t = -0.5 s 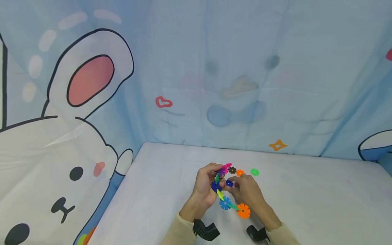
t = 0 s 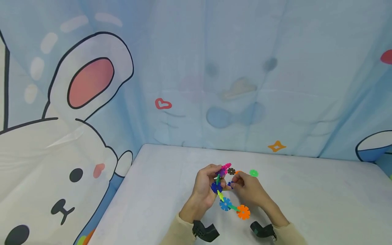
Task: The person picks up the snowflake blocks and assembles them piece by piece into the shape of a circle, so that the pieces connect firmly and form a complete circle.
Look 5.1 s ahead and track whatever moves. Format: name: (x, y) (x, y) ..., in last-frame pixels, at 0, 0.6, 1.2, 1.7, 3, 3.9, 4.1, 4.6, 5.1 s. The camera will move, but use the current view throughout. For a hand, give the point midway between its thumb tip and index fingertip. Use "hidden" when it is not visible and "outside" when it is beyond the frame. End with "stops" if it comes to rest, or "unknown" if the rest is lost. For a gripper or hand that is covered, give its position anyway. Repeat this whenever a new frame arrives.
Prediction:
multicolored snowflake block chain: (217, 187) (220, 189) (222, 191) (224, 192) (211, 186) (216, 192) (215, 192) (216, 193) (217, 195)
dark blue snowflake block: (231, 184) (245, 162) (243, 165) (244, 168) (221, 157) (224, 163) (223, 162) (225, 163) (227, 166)
pink snowflake block: hidden hidden hidden hidden (225, 171) (232, 187) (232, 175) (234, 163) (234, 168)
left hand: (229, 167) (235, 168) (238, 170) (238, 173) (225, 159) (230, 162) (230, 162) (231, 162) (234, 165)
right hand: (243, 181) (256, 158) (256, 163) (256, 166) (228, 179) (239, 186) (239, 177) (245, 165) (248, 167)

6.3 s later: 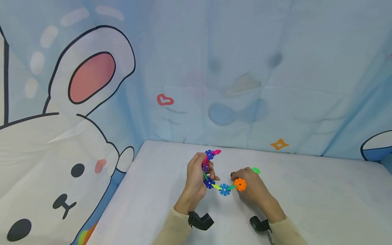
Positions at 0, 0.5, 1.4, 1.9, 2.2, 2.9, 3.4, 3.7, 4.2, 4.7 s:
multicolored snowflake block chain: (209, 182) (213, 189) (226, 197) (225, 195) (224, 195) (221, 192) (220, 189) (214, 189) (212, 191) (217, 193)
dark blue snowflake block: (209, 154) (218, 160) (223, 172) (223, 171) (224, 171) (224, 170) (223, 170) (216, 167) (212, 170) (213, 172)
pink snowflake block: (217, 152) (225, 157) (230, 169) (231, 169) (232, 169) (231, 170) (230, 172) (222, 164) (218, 165) (221, 167)
brown snowflake block: (233, 175) (235, 179) (244, 167) (240, 165) (241, 166) (241, 169) (239, 171) (228, 161) (226, 163) (226, 163)
left hand: (217, 155) (226, 160) (232, 171) (234, 170) (234, 170) (235, 171) (234, 170) (227, 165) (224, 161) (232, 164)
right hand: (244, 179) (242, 178) (254, 166) (252, 163) (252, 164) (250, 168) (248, 170) (254, 160) (251, 175) (257, 177)

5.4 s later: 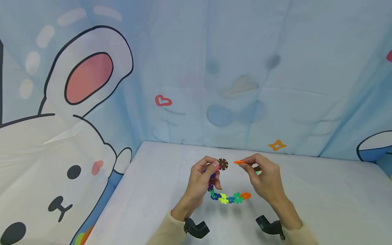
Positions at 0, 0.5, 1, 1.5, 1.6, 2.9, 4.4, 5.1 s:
multicolored snowflake block chain: (216, 196) (217, 196) (218, 196) (223, 200) (224, 202) stops
dark blue snowflake block: (213, 176) (210, 175) (208, 174) (211, 176) (213, 178) (213, 177) (214, 179) (218, 182)
pink snowflake block: (219, 168) (221, 169) (212, 165) (217, 167) (218, 169) (218, 169) (219, 171) (225, 174)
brown snowflake block: (222, 164) (225, 166) (216, 159) (220, 162) (223, 163) (224, 163) (225, 166) (229, 170)
orange snowflake block: (239, 163) (234, 167) (277, 150) (238, 165) (235, 167) (233, 170) (235, 169) (240, 171)
left hand: (229, 164) (232, 165) (223, 160) (227, 162) (229, 163) (229, 163) (232, 166) (236, 170)
right hand: (252, 163) (248, 169) (283, 152) (250, 166) (248, 168) (244, 173) (247, 170) (254, 165)

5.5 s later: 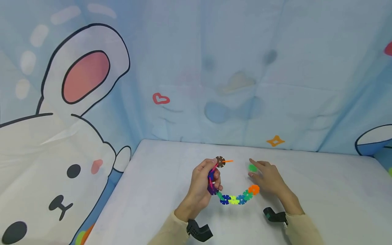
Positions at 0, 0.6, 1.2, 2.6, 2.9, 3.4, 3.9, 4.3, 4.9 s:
multicolored snowflake block chain: (224, 199) (219, 189) (221, 192) (218, 194) (217, 193) (215, 190) (215, 192) (213, 191) (211, 192)
dark blue snowflake block: (211, 175) (201, 170) (206, 173) hidden hidden hidden hidden hidden hidden
pink snowflake block: (216, 166) (203, 161) (208, 164) hidden hidden hidden hidden hidden hidden
brown snowflake block: (220, 161) (207, 154) (211, 157) (217, 165) stops
orange snowflake block: (229, 161) (214, 151) (217, 155) (225, 165) (225, 165) (225, 166) stops
light green snowflake block: (253, 168) (252, 165) (237, 156) (234, 164) (235, 165) (236, 165) (235, 165) (234, 165) (231, 165)
left hand: (227, 162) (215, 155) (218, 159) (227, 164) (228, 165) (228, 166) stops
right hand: (259, 166) (260, 167) (244, 157) (243, 167) (244, 167) (243, 168) (244, 168) (242, 168) (240, 168)

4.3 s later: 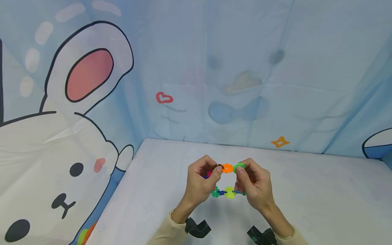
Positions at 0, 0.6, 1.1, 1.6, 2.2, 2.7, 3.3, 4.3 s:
brown snowflake block: (220, 167) (219, 167) (219, 168) (220, 170) (221, 170) (218, 167) (194, 159) (193, 159)
orange snowflake block: (227, 168) (226, 169) (226, 170) (227, 173) (228, 172) (224, 168) (199, 154) (197, 152)
light green snowflake block: (239, 167) (238, 168) (238, 168) (238, 169) (236, 169) (234, 167) (206, 149) (204, 147)
left hand: (231, 169) (229, 169) (229, 170) (231, 173) (232, 171) (228, 167) (204, 158) (205, 149)
right hand: (246, 170) (244, 170) (244, 169) (243, 171) (243, 170) (246, 162) (246, 159) (231, 170)

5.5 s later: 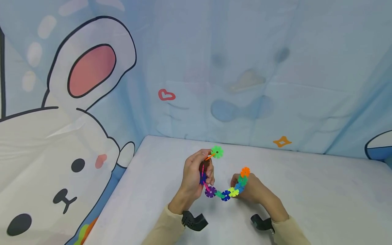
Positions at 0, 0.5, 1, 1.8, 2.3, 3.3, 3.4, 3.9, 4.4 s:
multicolored snowflake block chain: (219, 194) (219, 191) (224, 198) (223, 196) (223, 202) (223, 189) (223, 189) stops
dark blue snowflake block: (203, 179) (205, 181) (209, 185) (213, 183) (213, 187) (204, 179) (204, 178) (202, 177) (201, 178)
pink snowflake block: (203, 171) (205, 173) (209, 177) hidden hidden (200, 171) stops
orange snowflake block: (209, 157) (214, 159) (220, 163) (223, 164) (226, 168) (206, 155) (208, 155) (212, 156) (210, 158)
light green snowflake block: (217, 152) (220, 154) (225, 159) (228, 160) (231, 164) (210, 149) (212, 150) (217, 152) (215, 153)
white snowflake block: hidden (248, 160) (235, 162) (236, 164) (239, 167) (221, 149) (222, 150) (227, 154) (225, 155)
left hand: (221, 153) (225, 156) (230, 159) (234, 160) (236, 164) (216, 156) (218, 155) (223, 151) (221, 153)
right hand: (241, 191) (256, 160) (246, 160) (246, 163) (249, 165) (247, 160) stops

